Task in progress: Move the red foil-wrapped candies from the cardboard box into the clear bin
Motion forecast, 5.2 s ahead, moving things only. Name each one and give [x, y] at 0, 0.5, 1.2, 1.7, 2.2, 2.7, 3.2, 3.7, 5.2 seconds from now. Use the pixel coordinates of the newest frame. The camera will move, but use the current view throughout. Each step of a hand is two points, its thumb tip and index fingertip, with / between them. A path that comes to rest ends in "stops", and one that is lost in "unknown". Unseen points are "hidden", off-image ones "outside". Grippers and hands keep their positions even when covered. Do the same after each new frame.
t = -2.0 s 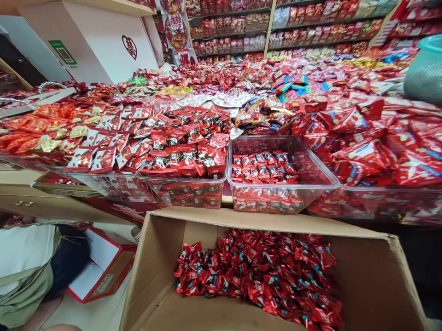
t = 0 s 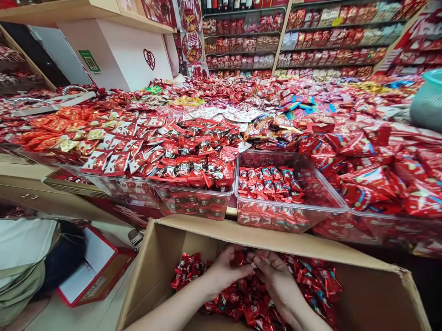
red foil-wrapped candy: [249, 258] [244, 256] [277, 180] hidden hidden hidden hidden hidden hidden
red foil-wrapped candy: hidden hidden hidden hidden hidden [255, 273] [267, 263] [280, 209] hidden
left hand: [253, 269]/[250, 251] [251, 264]/[249, 263] [241, 266]/[242, 260] [238, 268]/[239, 260] [243, 293]/[247, 267] [269, 296]/[254, 240] [255, 280]/[268, 277] [237, 261]/[240, 243] [222, 282]/[231, 265]
right hand: [257, 258]/[256, 253] [251, 262]/[253, 264] [278, 188]/[270, 174] [241, 200]/[242, 193] [239, 184]/[243, 183] [266, 268]/[262, 275] [277, 272]/[273, 261] [285, 223]/[291, 225] [264, 297]/[249, 279]

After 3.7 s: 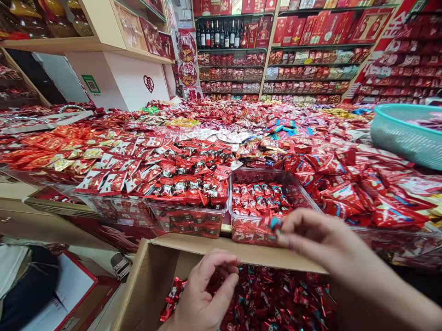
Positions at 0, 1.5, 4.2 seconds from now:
left hand: [234, 281]/[237, 261] [220, 310]/[229, 289] [246, 296]/[246, 290]
right hand: [276, 239]/[281, 241] [264, 325]/[248, 304] unknown

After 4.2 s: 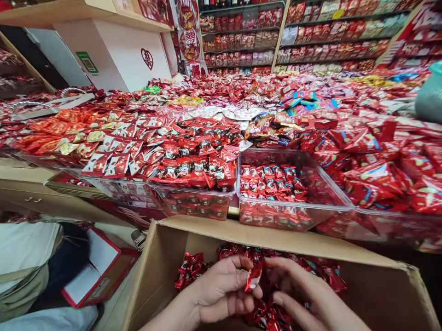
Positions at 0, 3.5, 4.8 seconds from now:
red foil-wrapped candy: hidden [264, 274] [312, 205]
red foil-wrapped candy: hidden [247, 305] [235, 272]
left hand: [252, 276]/[252, 269] [259, 290]/[255, 293] [246, 268]/[244, 265]

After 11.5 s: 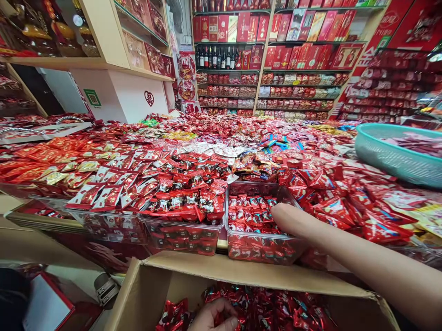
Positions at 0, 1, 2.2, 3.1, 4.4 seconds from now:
red foil-wrapped candy: hidden [255, 307] [290, 308] hidden hidden
red foil-wrapped candy: hidden hidden hidden [233, 319] [249, 316]
left hand: [236, 320]/[235, 320] [251, 303]/[250, 308] [238, 308]/[243, 299] [241, 328]/[241, 304] [252, 325]/[247, 296]
right hand: [281, 216]/[276, 222] [263, 306]/[260, 318] [304, 274]/[294, 274] [277, 216]/[276, 221] [260, 318]/[256, 315]

